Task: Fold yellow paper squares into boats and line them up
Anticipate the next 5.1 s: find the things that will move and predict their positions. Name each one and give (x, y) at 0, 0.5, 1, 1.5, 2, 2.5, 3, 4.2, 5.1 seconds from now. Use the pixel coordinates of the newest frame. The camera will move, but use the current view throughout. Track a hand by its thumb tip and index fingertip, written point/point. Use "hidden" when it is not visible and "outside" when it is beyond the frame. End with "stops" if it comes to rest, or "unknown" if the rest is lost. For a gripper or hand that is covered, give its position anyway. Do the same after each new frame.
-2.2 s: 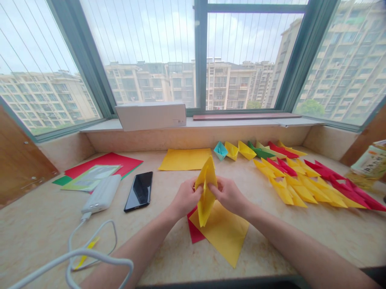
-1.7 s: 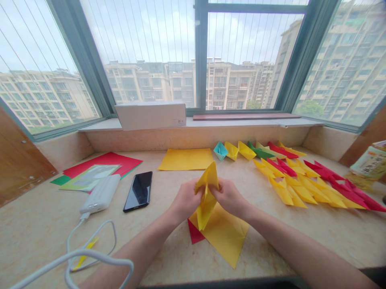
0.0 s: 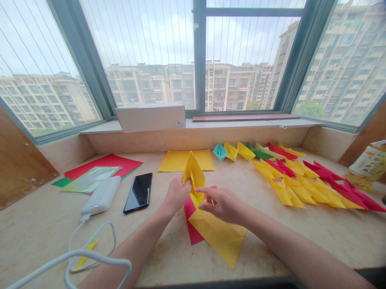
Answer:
yellow paper boat: (194, 177) (198, 171) (206, 167) (206, 171) (213, 161) (215, 161) (212, 156) stops
left hand: (189, 181)/(193, 182) (193, 174)/(199, 178) (192, 178)/(195, 184) (192, 177)/(195, 183) (188, 176)/(187, 172) (184, 177)/(184, 174) (184, 174)/(179, 177) (187, 179)/(186, 178) (173, 168)/(174, 157)
right hand: (199, 206)/(195, 193) (206, 193)/(203, 194) (216, 179)/(213, 182) (218, 178)/(214, 180) (224, 175)/(223, 180) (224, 171)/(224, 175) (219, 166)/(218, 168) (215, 186)/(210, 185) (219, 185)/(214, 184)

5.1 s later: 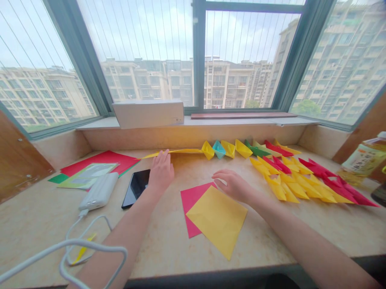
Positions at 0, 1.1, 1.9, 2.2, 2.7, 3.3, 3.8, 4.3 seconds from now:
stack of yellow paper sheets: (176, 153) (198, 162) (205, 215) (212, 215) (206, 228) stops
creased yellow paper sheet: hidden (204, 158) (207, 213) (211, 212) (206, 214) (211, 181) (208, 179) (210, 176)
left hand: (171, 164)/(172, 154) (162, 152)/(160, 142) (203, 193)/(204, 191) (196, 186)/(195, 177) (194, 187)/(194, 181) (184, 165)/(185, 164) (189, 167)/(189, 162) (193, 171)/(191, 165)
right hand: (217, 181)/(212, 181) (233, 157)/(228, 152) (217, 182)/(218, 173) (224, 187)/(215, 181) (222, 186)/(218, 178) (230, 164)/(230, 158) (225, 169)/(225, 160) (227, 172)/(222, 167)

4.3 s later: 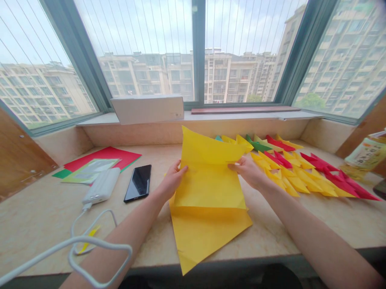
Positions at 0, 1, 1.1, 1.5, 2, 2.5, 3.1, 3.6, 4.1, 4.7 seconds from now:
creased yellow paper sheet: (210, 171) (217, 179) (216, 179) (204, 172) (211, 172) (207, 174) (211, 172) (208, 177) (207, 178) (207, 174)
left hand: (192, 166)/(190, 160) (191, 171)/(192, 160) (193, 171)/(193, 161) (189, 161)/(188, 156) (196, 169)/(199, 164) (195, 167)/(197, 164) (196, 168)/(199, 164) (202, 178)/(203, 161) (199, 174)/(205, 163) (202, 177)/(202, 169)
right hand: (227, 166)/(222, 162) (229, 163)/(228, 152) (230, 160)/(231, 146) (226, 160)/(225, 154) (226, 163)/(224, 155) (223, 165)/(217, 162) (228, 159)/(220, 157) (221, 170)/(212, 159) (218, 177)/(210, 163) (217, 176)/(215, 156)

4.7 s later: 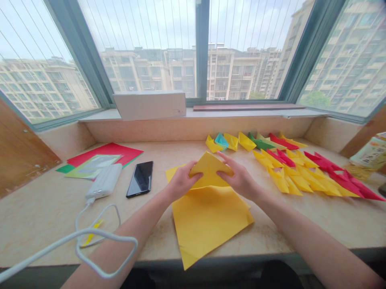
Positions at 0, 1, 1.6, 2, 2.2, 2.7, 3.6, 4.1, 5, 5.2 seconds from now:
creased yellow paper sheet: (209, 171) (209, 179) (212, 174) (208, 163) (191, 156) (214, 161) (207, 161) (209, 169) (200, 163) (200, 162)
left hand: (204, 174)/(204, 166) (211, 185)/(213, 176) (207, 182)/(209, 184) (200, 171)/(205, 169) (184, 153)/(183, 153) (207, 172)/(211, 174) (209, 172)/(207, 168) (215, 182)/(215, 178) (196, 162)/(198, 157) (195, 161)/(200, 157)
right hand: (219, 173)/(217, 153) (217, 178)/(210, 175) (215, 192)/(203, 191) (217, 189)/(205, 184) (217, 175)/(213, 163) (217, 167)/(216, 157) (220, 170)/(218, 155) (218, 174)/(218, 168) (205, 194)/(194, 176) (211, 183)/(196, 173)

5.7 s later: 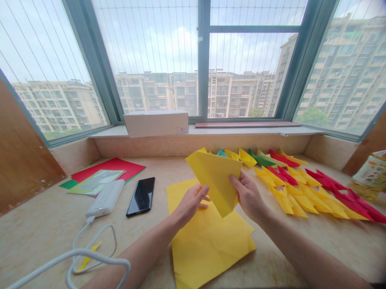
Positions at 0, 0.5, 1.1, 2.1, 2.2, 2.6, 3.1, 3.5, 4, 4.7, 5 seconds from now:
creased yellow paper sheet: (217, 178) (210, 185) (214, 182) (196, 181) (194, 178) (192, 179) (218, 211) (219, 200) (217, 188) (214, 179) (215, 181)
left hand: (209, 185)/(213, 189) (213, 190)/(217, 192) (215, 193)/(215, 188) (196, 176)/(197, 174) (193, 175)/(194, 173) (194, 181)/(199, 177) (213, 210)/(228, 206) (200, 204)/(227, 200) (218, 205)/(213, 179) (201, 186)/(205, 181) (203, 188)/(207, 184)
right hand: (230, 177)/(224, 169) (226, 189)/(217, 178) (217, 190)/(225, 170) (220, 193)/(211, 181) (220, 188)/(218, 175) (228, 179)/(228, 171) (235, 174)/(225, 171) (232, 175)/(231, 165) (238, 173)/(238, 165) (231, 175)/(229, 174) (232, 176)/(229, 175)

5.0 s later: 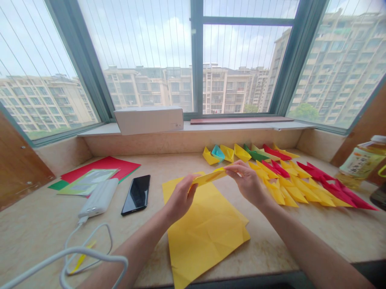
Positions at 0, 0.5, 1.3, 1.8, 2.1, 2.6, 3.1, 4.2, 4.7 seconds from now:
creased yellow paper sheet: (210, 177) (204, 177) (208, 165) (206, 166) (205, 165) (206, 166) (205, 169) (208, 163) (207, 164)
left hand: (198, 184)/(202, 180) (199, 183)/(199, 174) (195, 177)/(186, 166) (184, 169)/(181, 160) (185, 172)/(183, 164) (183, 168)/(185, 171) (181, 167)/(180, 168) (184, 172)/(187, 164) (190, 176)/(189, 170)
right hand: (227, 171)/(224, 170) (229, 174)/(224, 169) (231, 166)/(229, 168) (224, 178)/(227, 178) (225, 176)/(229, 177) (225, 173)/(229, 175) (224, 176)/(228, 178) (227, 169)/(230, 170) (228, 168)/(228, 167)

